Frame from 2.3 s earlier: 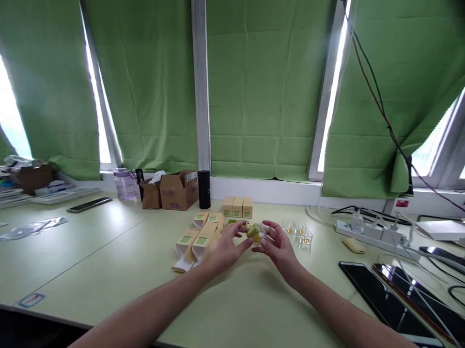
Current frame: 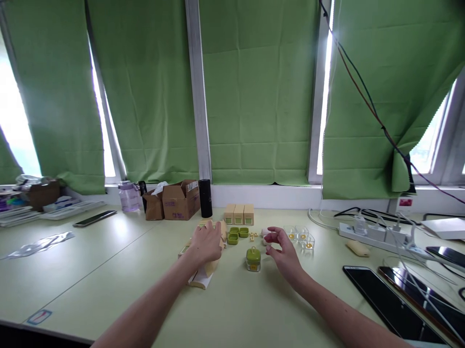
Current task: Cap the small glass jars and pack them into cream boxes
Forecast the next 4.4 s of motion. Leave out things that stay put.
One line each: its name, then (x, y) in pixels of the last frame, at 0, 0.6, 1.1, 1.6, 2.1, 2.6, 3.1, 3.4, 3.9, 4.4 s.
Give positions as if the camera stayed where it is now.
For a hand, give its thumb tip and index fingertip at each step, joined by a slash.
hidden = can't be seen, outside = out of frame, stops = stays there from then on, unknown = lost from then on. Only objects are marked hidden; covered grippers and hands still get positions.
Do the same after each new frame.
cream box with green label: (210, 260) (250, 218) (279, 222) (277, 243) (252, 242) (223, 219) (238, 228) stops
left hand: (218, 248)/(219, 228) (245, 227)/(244, 207) (271, 235)/(267, 216) (251, 238)/(255, 221) (246, 244)/(247, 247) (243, 231)/(236, 212) (248, 230)/(244, 217) (247, 232)/(243, 218) (252, 243)/(252, 227) (253, 238)/(252, 227)
right hand: (267, 247)/(268, 232) (260, 247)/(262, 230) (262, 249)/(265, 226) (268, 248)/(269, 224) (273, 248)/(269, 231) (272, 245)/(271, 225) (269, 245)/(259, 229) stops

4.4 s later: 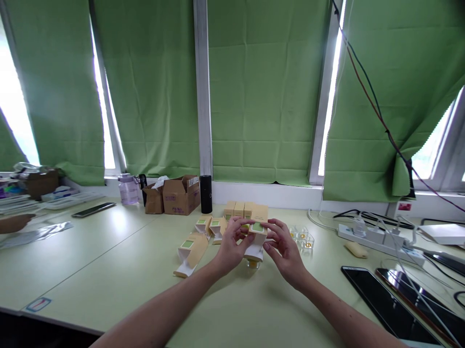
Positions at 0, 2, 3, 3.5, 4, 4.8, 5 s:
cream box with green label: (258, 223) (259, 221) (258, 222) (258, 221) (257, 221) (251, 213) (244, 213)
right hand: (265, 242)/(262, 226) (268, 238)/(263, 224) (267, 242)/(262, 226) (265, 241)/(262, 225) (266, 239)/(261, 227) (259, 256)/(254, 231) (259, 259)/(252, 235)

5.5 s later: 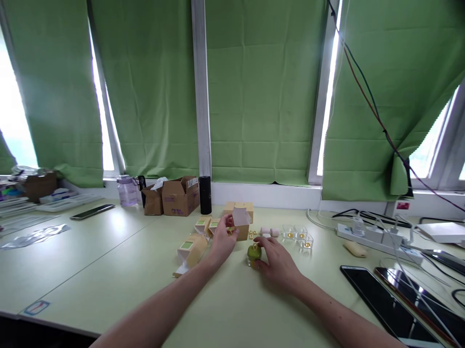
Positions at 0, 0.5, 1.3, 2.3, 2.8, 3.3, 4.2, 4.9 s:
small glass jar with green cap: (254, 254) (267, 248) (273, 228) (267, 232) (261, 240) (258, 246) (256, 252) (257, 253)
cream box with green label: (240, 227) (249, 249) (254, 251) (258, 260) stops
left hand: (239, 229)/(234, 217) (247, 246)/(242, 226) (246, 231)/(247, 227) (244, 247)/(253, 230) (243, 248)/(252, 231) (243, 248)/(252, 230) (243, 248)/(252, 230) (244, 242)/(252, 231)
right hand: (261, 262)/(255, 245) (273, 256)/(269, 245) (273, 232)/(275, 224) (270, 235)/(273, 223) (266, 247)/(265, 233) (263, 251)/(261, 245) (261, 246)/(258, 251) (275, 237)/(268, 233)

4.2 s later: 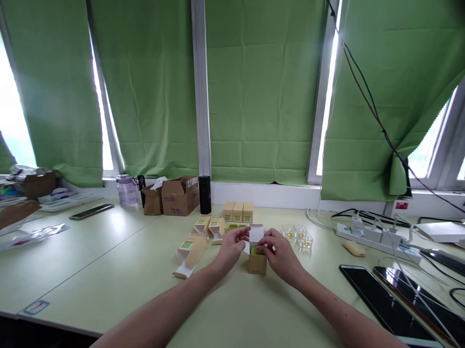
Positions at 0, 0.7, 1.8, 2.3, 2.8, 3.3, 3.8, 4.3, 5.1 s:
left hand: (243, 248)/(252, 229) (244, 242)/(252, 230) (256, 245)/(250, 231) (256, 246)/(250, 231) (255, 246)/(250, 231) (255, 245)/(250, 235) (253, 247)/(252, 243) (247, 241)/(250, 242) (248, 251)/(250, 253)
right hand: (261, 246)/(258, 251) (275, 236)/(268, 232) (266, 242)/(267, 233) (262, 244)/(264, 235) (261, 246)/(263, 235) (260, 246)/(263, 236) (264, 243)/(263, 238) (266, 246)/(265, 247) (268, 251)/(265, 252)

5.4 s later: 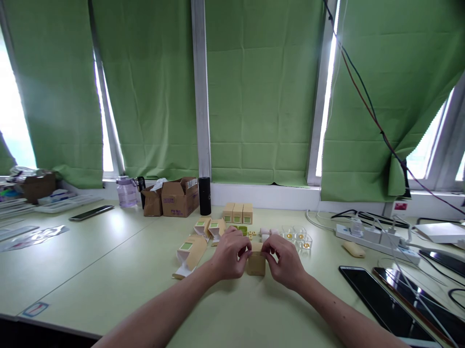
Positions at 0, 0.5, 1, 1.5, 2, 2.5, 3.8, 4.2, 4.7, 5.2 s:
cream box with green label: (256, 262) (256, 261) (256, 257) (259, 257) (262, 252) (265, 251) (262, 215) (259, 212) stops
left hand: (247, 254)/(248, 257) (249, 256)/(244, 261) (245, 238)/(243, 253) (243, 244)/(251, 243) (243, 241)/(247, 245) (264, 255)/(268, 236) (269, 227)/(269, 220) (274, 223)/(269, 216) (274, 224)/(270, 218) (275, 220)/(270, 213)
right hand: (267, 253)/(266, 255) (267, 258)/(269, 263) (273, 250)/(267, 241) (271, 256)/(262, 242) (281, 263)/(275, 258) (278, 260)/(273, 254) (275, 257)/(274, 255) stops

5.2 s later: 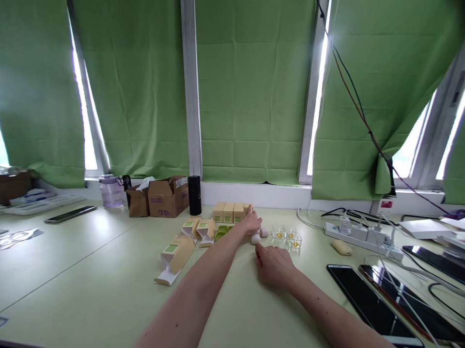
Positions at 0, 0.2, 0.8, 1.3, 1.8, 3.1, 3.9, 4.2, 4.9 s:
green square cap: hidden hidden (217, 239) (217, 239) (217, 241) (238, 243) (238, 244) stops
left hand: (264, 221)/(260, 213) (261, 219)/(259, 212) (211, 229)/(213, 233) (214, 243)/(211, 245) (210, 245)/(212, 250) (233, 250)/(240, 241) (236, 239)/(239, 240) (234, 236)/(235, 252) (234, 250)/(245, 232)
right hand: (260, 260)/(260, 257) (260, 261)/(259, 257) (258, 261)/(258, 260) (258, 262)/(258, 261) (258, 262)/(258, 261) (248, 251)/(246, 233) (248, 252)/(243, 236) (246, 253)/(243, 236) (246, 249)/(246, 232)

